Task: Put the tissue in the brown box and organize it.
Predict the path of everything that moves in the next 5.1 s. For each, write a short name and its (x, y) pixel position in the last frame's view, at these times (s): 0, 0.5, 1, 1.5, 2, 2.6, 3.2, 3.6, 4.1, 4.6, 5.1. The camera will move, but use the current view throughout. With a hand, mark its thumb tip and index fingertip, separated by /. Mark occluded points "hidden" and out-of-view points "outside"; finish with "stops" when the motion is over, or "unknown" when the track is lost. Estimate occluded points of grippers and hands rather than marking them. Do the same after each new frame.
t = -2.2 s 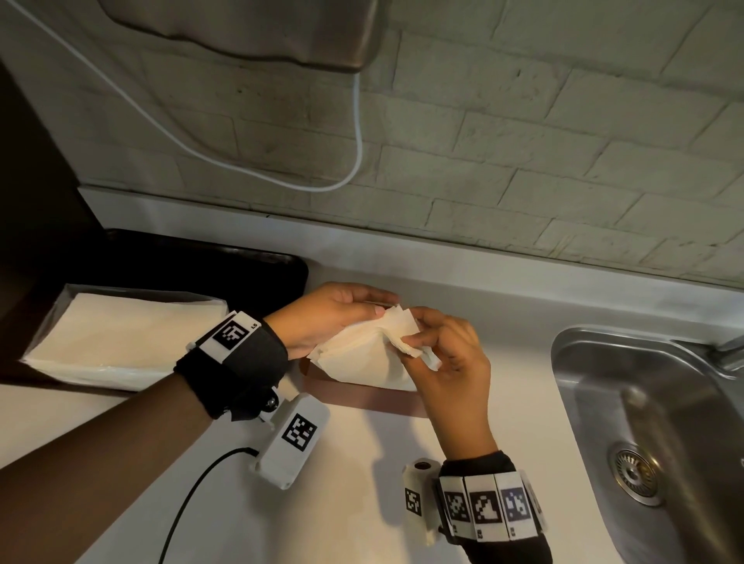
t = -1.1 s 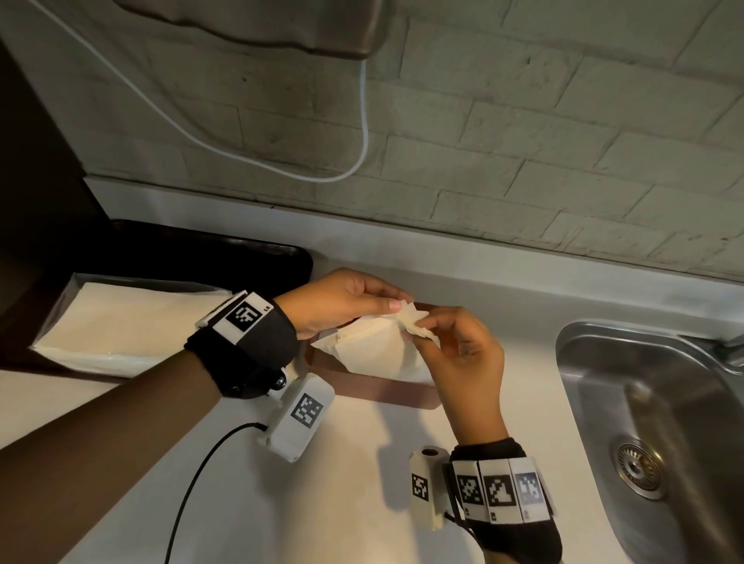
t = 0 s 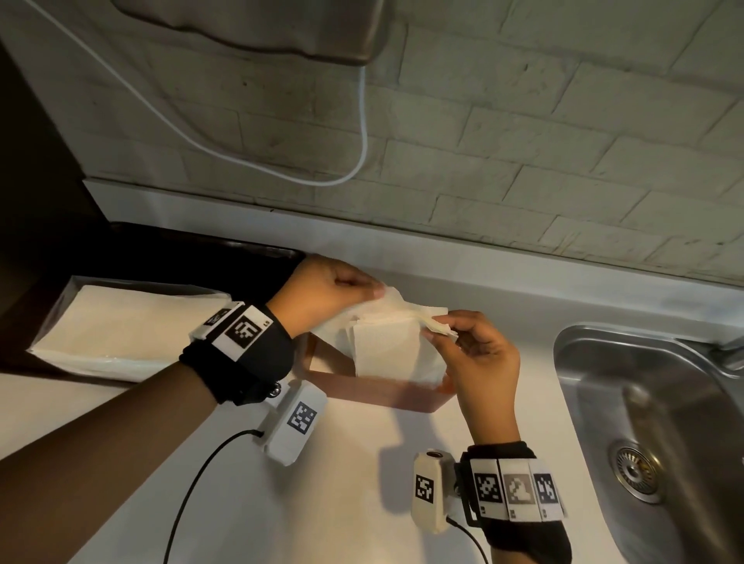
thin stack of white tissues: (389, 337) (395, 348) (378, 338) (385, 345) (386, 345) (400, 338) (400, 315) (403, 313) (397, 323) (415, 308) (374, 321)
left hand: (381, 290)/(384, 284) (316, 235)/(311, 228) (396, 290)/(401, 276) (406, 306)/(412, 305) (396, 307)/(421, 252) (390, 329)/(403, 267) (388, 323)/(375, 290) (378, 325)/(368, 280) (381, 326)/(358, 271) (366, 335)/(358, 300) (371, 294)/(374, 289)
right hand: (427, 332)/(436, 324) (459, 355)/(464, 316) (404, 334)/(411, 322) (406, 328)/(422, 310) (404, 337)/(417, 321) (423, 330)/(448, 312) (413, 325)/(422, 303) (411, 325)/(429, 302) (406, 335)/(429, 304) (444, 314)/(446, 295) (396, 342)/(444, 276)

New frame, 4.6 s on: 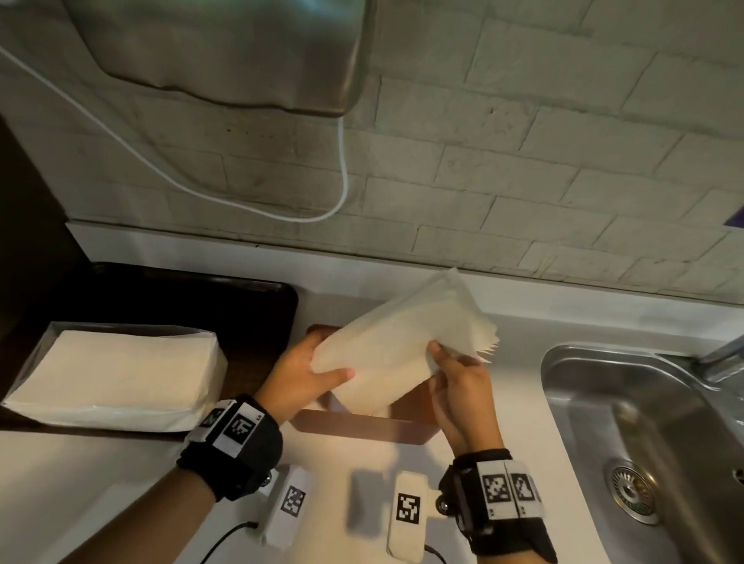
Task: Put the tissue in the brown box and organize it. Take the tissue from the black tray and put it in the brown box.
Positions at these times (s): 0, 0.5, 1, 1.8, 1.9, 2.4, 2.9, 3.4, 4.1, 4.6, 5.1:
thin stack of white tissues: (401, 340) (360, 357) (380, 357) (386, 356) (381, 359) (382, 357) (380, 365) (397, 347) (368, 388) (358, 392) (358, 392)
left hand: (353, 369)/(344, 333) (355, 331)/(359, 325) (368, 367)/(347, 312) (367, 353)/(367, 313) (361, 344)/(362, 311) (360, 361)/(353, 327) (369, 356)/(359, 336) (334, 343)/(330, 317) (326, 359)/(319, 359) (300, 338)/(307, 335) unknown
right hand: (430, 345)/(430, 325) (383, 376)/(427, 308) (392, 372)/(407, 335) (384, 365)/(407, 329) (394, 359)/(412, 327) (391, 363)/(405, 339) (390, 345)/(395, 312) (461, 320)/(463, 309) (428, 375)/(417, 361) (415, 352)/(420, 355) unknown

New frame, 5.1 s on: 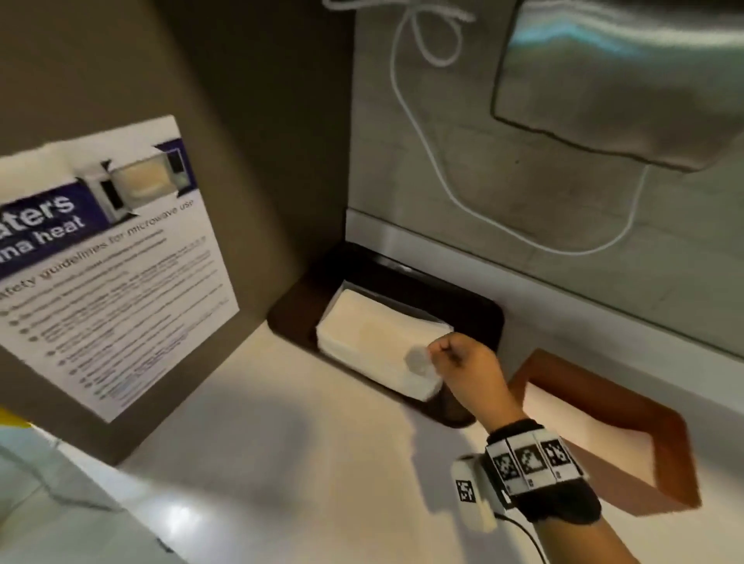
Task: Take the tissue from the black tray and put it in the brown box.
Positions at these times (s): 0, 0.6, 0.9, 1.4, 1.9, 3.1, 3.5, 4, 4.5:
stack of white tissues: (381, 335) hidden hidden hidden hidden hidden hidden hidden (561, 415)

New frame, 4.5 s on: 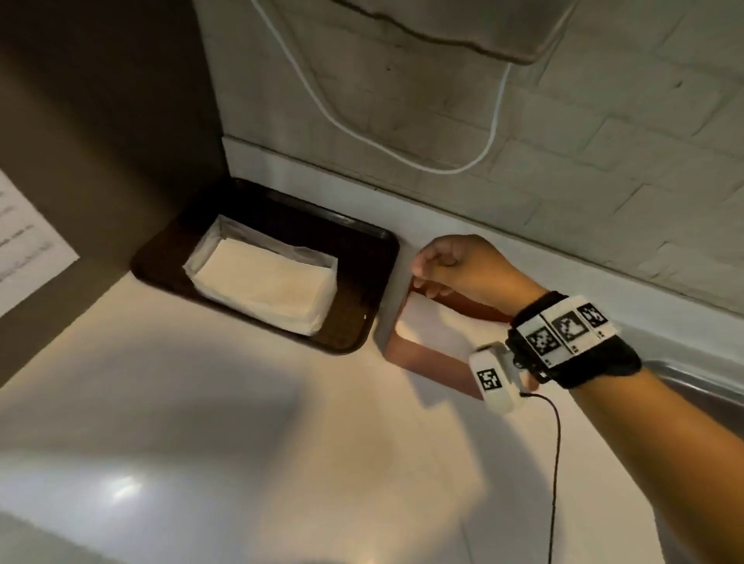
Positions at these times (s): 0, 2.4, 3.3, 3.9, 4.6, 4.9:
stack of white tissues: (448, 331) hidden (483, 355) (482, 347) (456, 334) (458, 335)
thick stack of white tissues: (263, 280) hidden (471, 516) (479, 515) stops

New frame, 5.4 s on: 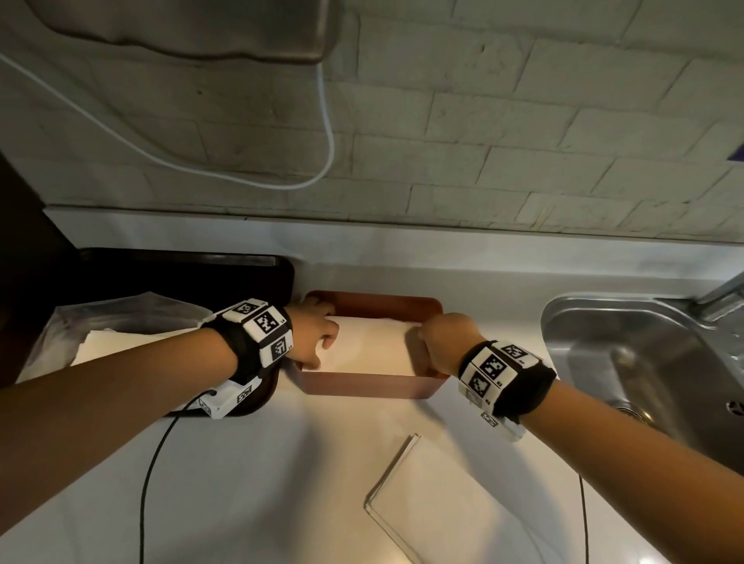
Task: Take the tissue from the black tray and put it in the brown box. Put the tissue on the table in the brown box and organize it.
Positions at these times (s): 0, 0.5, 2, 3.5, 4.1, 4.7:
stack of white tissues: (370, 347) (426, 353) stops
thick stack of white tissues: (448, 505) (448, 505) hidden (375, 306) (358, 274) (381, 313)
left hand: (316, 367)/(323, 346) (304, 366)/(312, 359) unknown
right hand: (437, 349)/(435, 348) (456, 467)/(472, 430) unknown

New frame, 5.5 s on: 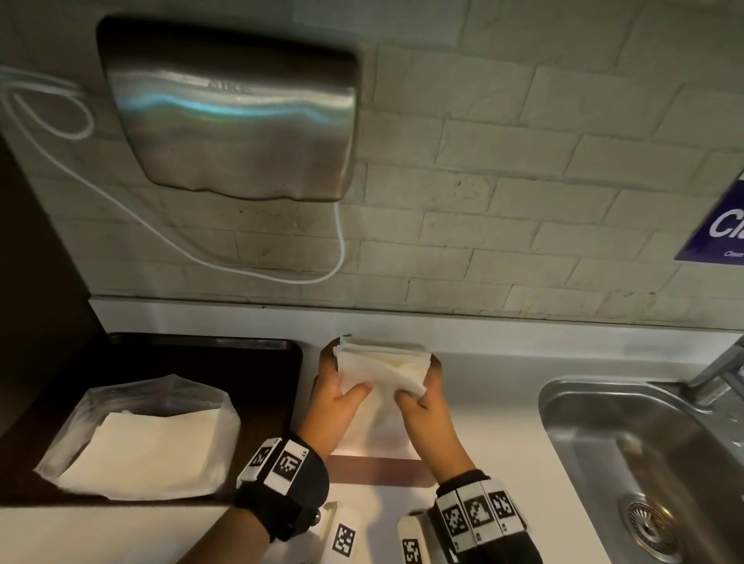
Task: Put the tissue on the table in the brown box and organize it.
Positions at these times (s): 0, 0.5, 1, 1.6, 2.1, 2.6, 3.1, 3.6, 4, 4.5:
thick stack of white tissues: (381, 390) (384, 387) (381, 395) (382, 392) (382, 392) (381, 393) (381, 392) (381, 392) (388, 371) (385, 386)
left hand: (372, 380)/(353, 339) (376, 374)/(358, 333) (367, 375)/(351, 333) (369, 373)/(355, 331) (369, 375)/(358, 337) (370, 373)/(356, 335) (368, 371)/(355, 334) (372, 371)/(360, 337) (371, 359)/(357, 314) (373, 365)/(359, 327)
right hand: (397, 391)/(407, 350) (392, 380)/(401, 356) (420, 364)/(397, 358) (418, 370)/(422, 370) (411, 363)/(406, 361) (413, 365)/(410, 363) (415, 373)/(429, 335) (395, 359)/(398, 343) (402, 351)/(413, 329) (393, 370)/(408, 344)

